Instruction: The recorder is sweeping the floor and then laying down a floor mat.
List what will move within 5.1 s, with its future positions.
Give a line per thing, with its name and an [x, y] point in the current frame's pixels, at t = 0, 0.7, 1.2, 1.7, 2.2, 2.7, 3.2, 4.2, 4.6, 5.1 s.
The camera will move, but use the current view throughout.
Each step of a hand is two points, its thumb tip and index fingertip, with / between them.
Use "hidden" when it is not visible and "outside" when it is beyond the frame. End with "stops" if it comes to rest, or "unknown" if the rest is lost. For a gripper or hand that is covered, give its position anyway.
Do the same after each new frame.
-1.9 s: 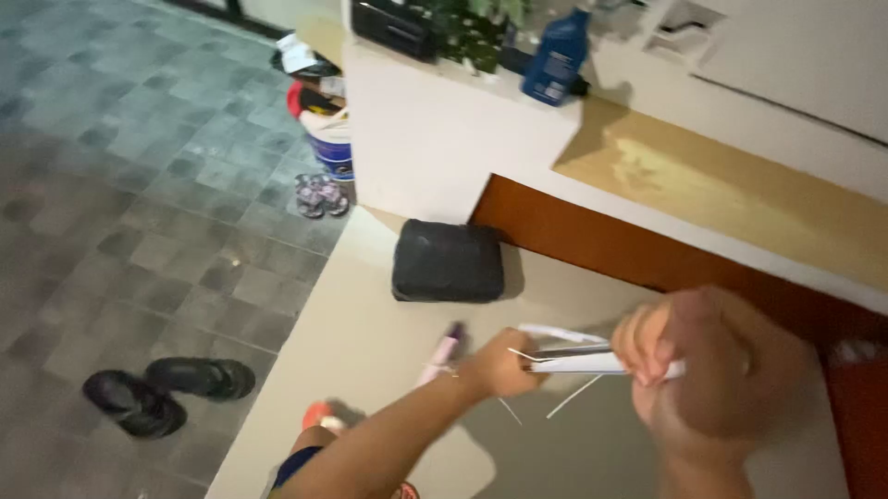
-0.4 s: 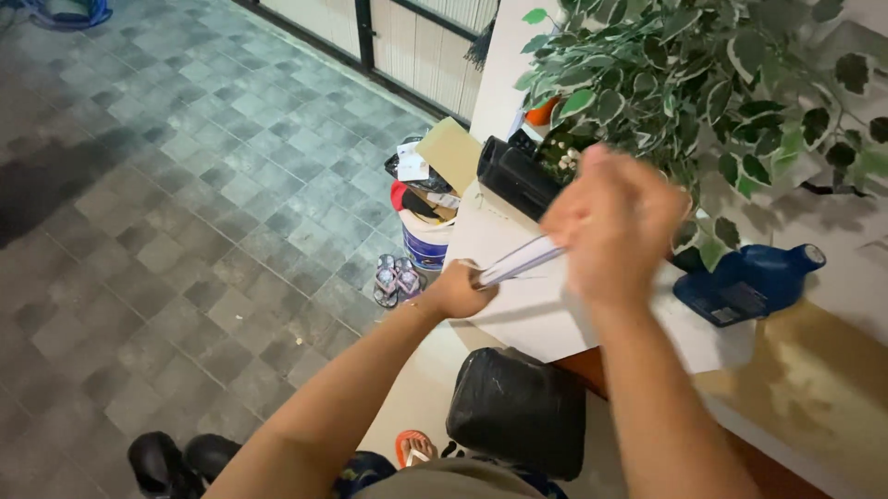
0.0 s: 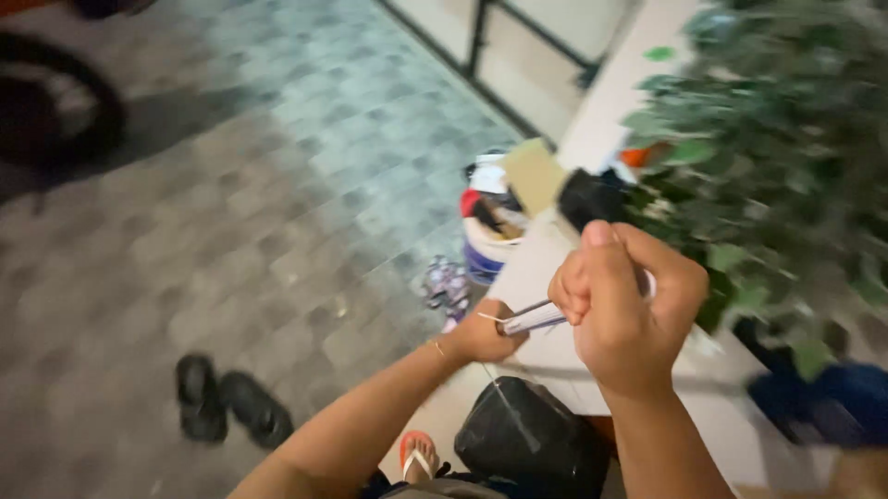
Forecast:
broom with pink and purple head: [511, 323] outside outside outside outside outside outside outside outside outside
left hand: [525, 333]/[512, 338] outside outside outside outside outside outside outside outside outside
right hand: [597, 223]/[593, 294] [181, 463]/[212, 489] outside outside unknown

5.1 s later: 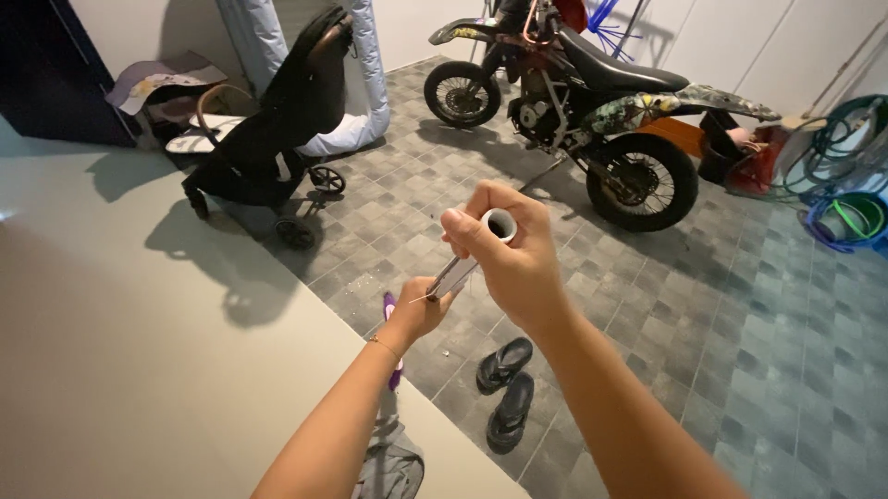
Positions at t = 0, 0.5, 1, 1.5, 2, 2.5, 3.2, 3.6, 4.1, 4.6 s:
broom with pink and purple head: [434, 292] [365, 259] [335, 213] [326, 152] [247, 155] [202, 123] [213, 116] [214, 113] [233, 126] [243, 121]
left hand: [459, 288]/[445, 296] [404, 261]/[392, 269] [371, 220]/[361, 231] [344, 166]/[337, 190] [263, 140]/[265, 165] [218, 111]/[216, 133] [227, 112]/[219, 128] [228, 109]/[219, 124] [246, 124]/[234, 137] [279, 160]/[270, 168]
right hand: [448, 215]/[464, 240] [341, 178]/[363, 203] [305, 122]/[330, 143] [335, 51]/[327, 26] [290, 112]/[277, 88] [224, 84]/[220, 67] [223, 28]/[219, 30] [225, 29]/[220, 31] [238, 16]/[233, 28] [281, 26]/[266, 53]

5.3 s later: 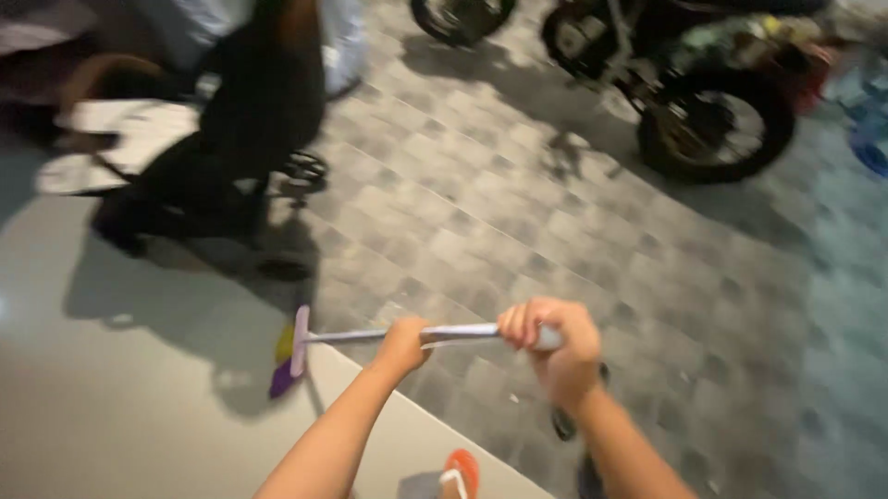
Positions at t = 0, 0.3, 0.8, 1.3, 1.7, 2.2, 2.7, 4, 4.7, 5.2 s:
broom with pink and purple head: [409, 334] [541, 329] [529, 347] [577, 343] [500, 349] [490, 291] [387, 272] [582, 289] [592, 300] [598, 303]
left hand: [431, 343]/[431, 337] [556, 340]/[561, 334] [543, 359]/[553, 350] [597, 362]/[593, 353] [508, 355]/[508, 352] [511, 314]/[514, 305] [411, 295]/[411, 291] [572, 308]/[564, 307] [579, 311]/[572, 312] [585, 313]/[576, 310]
right hand: [552, 306]/[541, 340] [697, 295]/[679, 333] [745, 306]/[722, 351] [688, 370]/[677, 407] [638, 318]/[627, 357] [621, 285]/[596, 328] [473, 263]/[456, 288] [803, 304]/[765, 322] [802, 341]/[767, 351] [802, 369]/[764, 378]

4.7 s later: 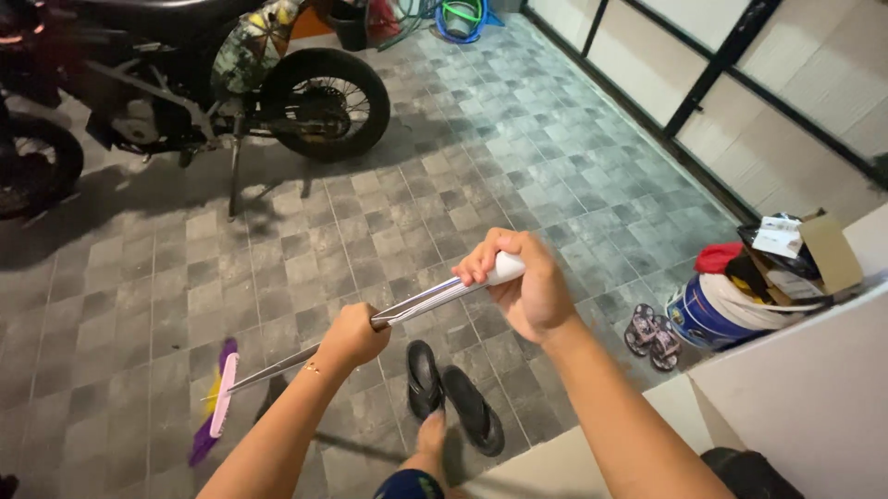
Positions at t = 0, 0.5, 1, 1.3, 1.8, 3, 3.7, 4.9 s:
broom with pink and purple head: [368, 324] [375, 322] [375, 327] [374, 326] [326, 352] [133, 346] outside [77, 161]
left hand: [383, 325]/[380, 330] [388, 322]/[382, 325] [395, 323]/[388, 328] [393, 323]/[386, 324] [350, 341]/[347, 344] [198, 350]/[194, 348] [93, 356]/[92, 362] [154, 157]/[161, 180]
right hand: [506, 235]/[496, 263] [522, 259]/[510, 289] [520, 259]/[508, 290] [518, 257]/[505, 289] [452, 260]/[440, 297] [158, 203]/[171, 236] outside [56, 38]/[93, 72]

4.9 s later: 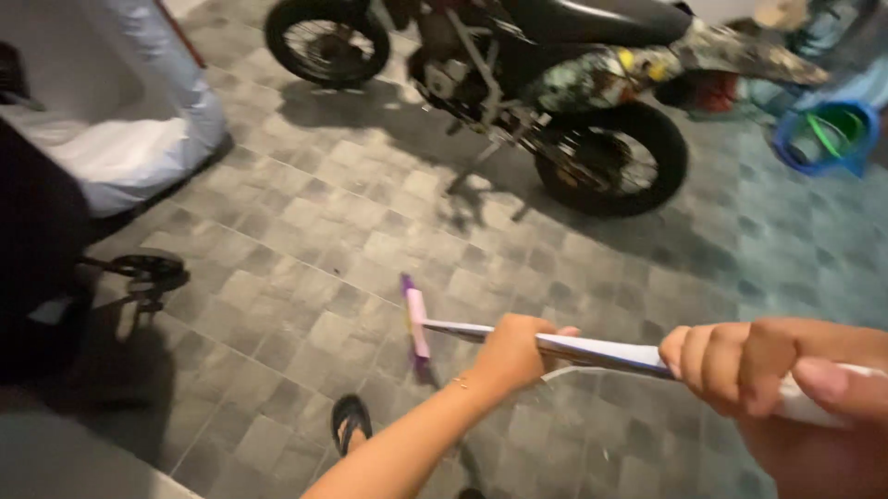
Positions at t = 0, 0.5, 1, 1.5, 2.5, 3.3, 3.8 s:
broom with pink and purple head: [527, 341] [331, 263] [416, 137] [366, 124] [328, 76] [380, 44] [418, 65]
left hand: [575, 332]/[552, 347] [364, 295]/[366, 285] [462, 167]/[454, 178] [394, 159]/[386, 164] [348, 118]/[349, 118] [392, 92]/[394, 89] [419, 117]/[423, 120]
right hand: [788, 376]/[760, 418] [432, 232]/[418, 244] [441, 66]/[448, 93] [442, 92]/[437, 104] [388, 45]/[381, 55] [399, 37]/[391, 39] outside/[412, 16]

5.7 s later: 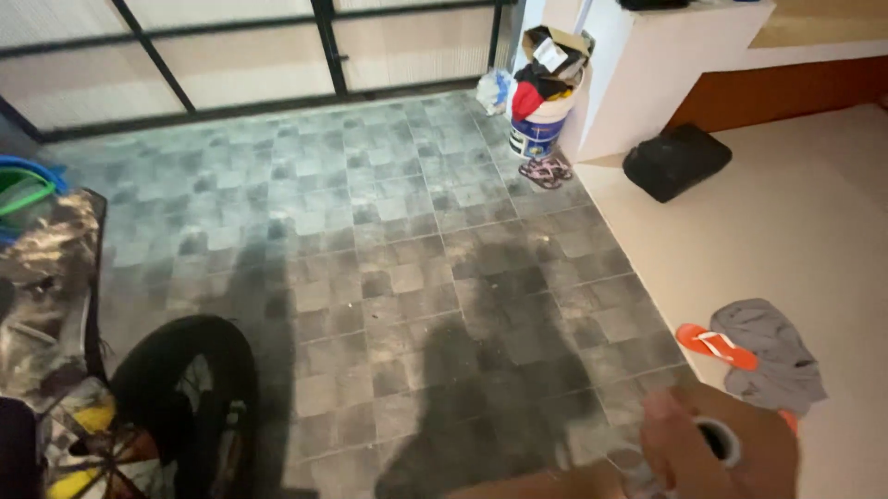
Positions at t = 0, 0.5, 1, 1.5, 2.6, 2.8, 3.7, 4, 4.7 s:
broom with pink and purple head: hidden [524, 359] [883, 342] [686, 260] [613, 154] [667, 120] [723, 3] [716, 19] outside

